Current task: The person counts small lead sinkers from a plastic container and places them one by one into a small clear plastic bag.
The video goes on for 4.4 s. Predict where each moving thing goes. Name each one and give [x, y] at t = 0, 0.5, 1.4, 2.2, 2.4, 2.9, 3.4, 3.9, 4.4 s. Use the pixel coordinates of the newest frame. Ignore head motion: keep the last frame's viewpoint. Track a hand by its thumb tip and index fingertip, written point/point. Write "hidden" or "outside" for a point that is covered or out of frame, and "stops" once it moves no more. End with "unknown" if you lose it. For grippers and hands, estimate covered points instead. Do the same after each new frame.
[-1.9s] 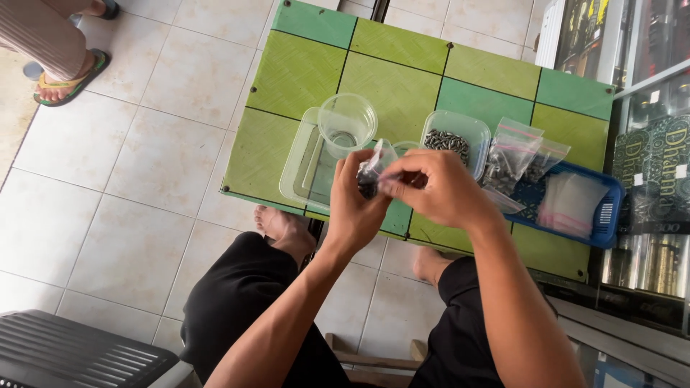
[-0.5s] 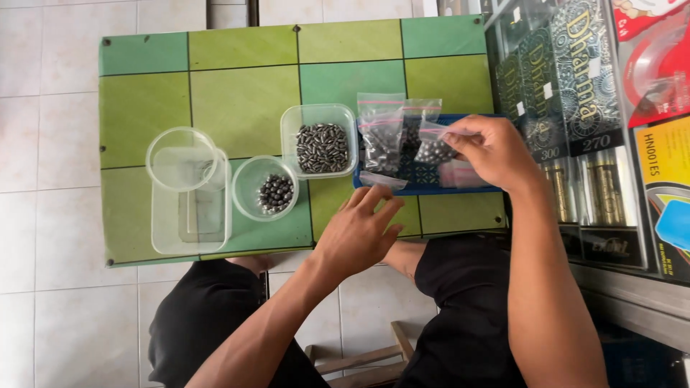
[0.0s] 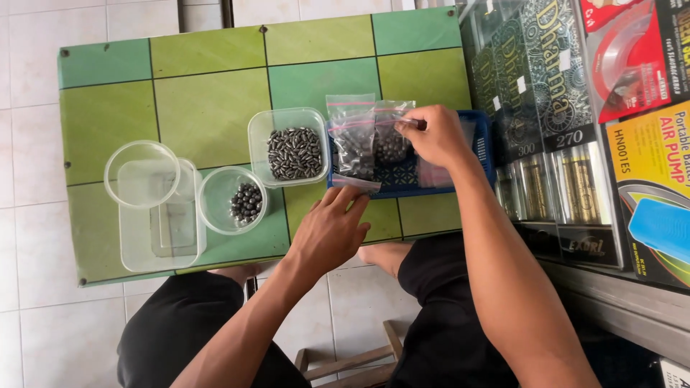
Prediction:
small clear zip bag with pink strip: [436, 170] [436, 170] [442, 159] [304, 280] [296, 294] [280, 294] [280, 293] [283, 303] [286, 317]
left hand: [364, 227]/[366, 201] [362, 230]/[366, 201] [356, 235]/[362, 211] [302, 285]/[299, 266] [296, 288]/[293, 273] [279, 290]/[275, 280] [278, 291]/[273, 279] [275, 299]/[268, 289] [288, 307]/[280, 304]
right hand: [399, 125]/[398, 126] [429, 128]/[429, 122] [451, 169]/[444, 155] [306, 281]/[299, 270] [299, 304]/[293, 283] [282, 309]/[271, 289] [283, 305]/[273, 284] [294, 301]/[283, 294] [284, 315]/[270, 305]

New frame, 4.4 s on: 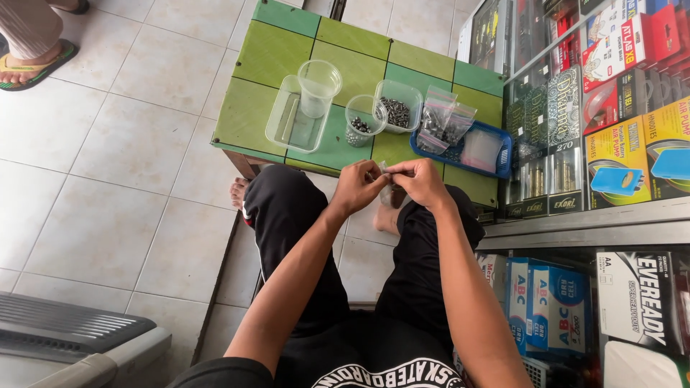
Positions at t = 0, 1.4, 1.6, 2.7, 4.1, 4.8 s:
small clear zip bag with pink strip: [386, 183] [387, 173] [387, 173] [368, 161] [346, 101] [346, 102]
left hand: [388, 178]/[378, 180] [376, 180]/[382, 175] [385, 183]/[384, 176] [387, 176]/[365, 141] [356, 108]/[353, 100] [354, 108]/[350, 97]
right hand: [392, 175]/[382, 169] [393, 169]/[389, 163] [405, 174]/[393, 168] [370, 159]/[370, 163] [356, 118]/[359, 125] [358, 132]/[366, 130]

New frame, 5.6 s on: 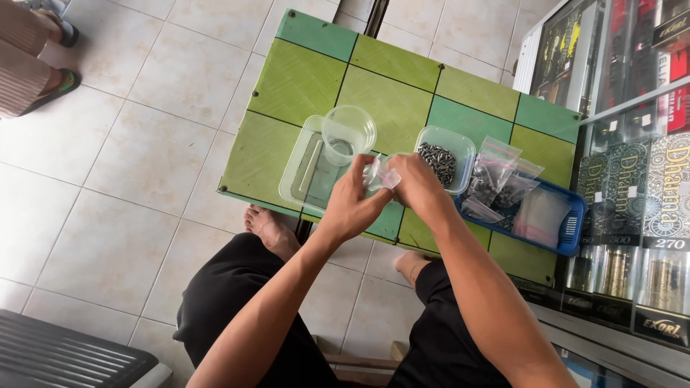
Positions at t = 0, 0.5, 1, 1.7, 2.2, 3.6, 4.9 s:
small clear zip bag with pink strip: [383, 176] [381, 181] [383, 181] [381, 183] [380, 182] [368, 188] [377, 181]
handful of round lead sinkers: hidden [413, 164] [410, 168] [414, 166] [401, 168] [394, 172] [400, 174]
left hand: [392, 192]/[380, 167] [383, 194]/[378, 167] [382, 193]/[384, 169] [384, 191]/[381, 172] [386, 197]/[380, 169] [379, 199]/[375, 177] [385, 193]/[381, 172]
right hand: [392, 187]/[390, 188] [402, 173]/[400, 170] [398, 182]/[394, 171] [402, 172]/[400, 169] [395, 178]/[394, 172] [382, 185]/[379, 173] [390, 167]/[384, 167]

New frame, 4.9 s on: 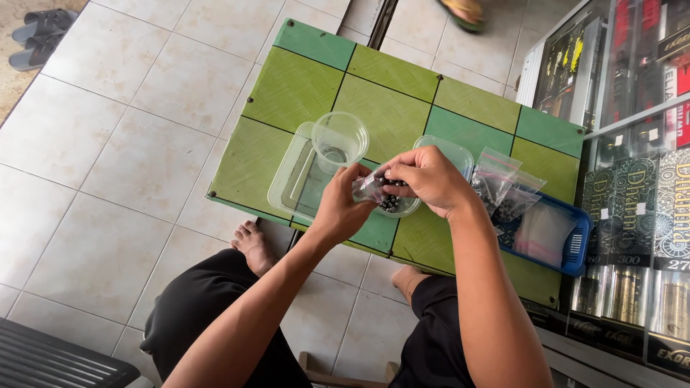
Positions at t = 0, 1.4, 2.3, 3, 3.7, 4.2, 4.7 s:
handful of round lead sinkers: [392, 181] [385, 179] [393, 181] [378, 182] [377, 182] hidden hidden
left hand: [377, 201]/[374, 179] [374, 199]/[371, 180] [374, 197]/[371, 180] [374, 196]/[372, 178] [374, 197]/[372, 179] [374, 198]/[371, 181] [371, 192]/[358, 188]
right hand: [382, 174]/[377, 173] [386, 178]/[380, 175] [387, 172]/[376, 173] [383, 185]/[375, 172] [378, 174]/[376, 165] [382, 168]/[373, 160] [381, 194]/[384, 199]

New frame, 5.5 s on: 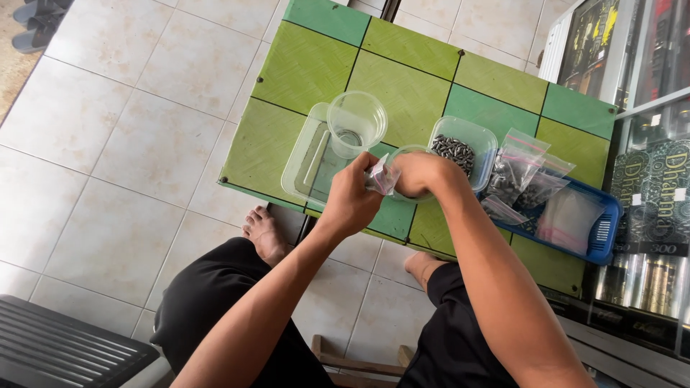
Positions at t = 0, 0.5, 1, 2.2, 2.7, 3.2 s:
handful of round lead sinkers: hidden hidden [421, 165] [401, 168] [395, 162] [391, 166]
right hand: [404, 179]/[405, 188] [406, 183]/[404, 184] [416, 163]/[412, 163] [390, 161]/[388, 162] stops

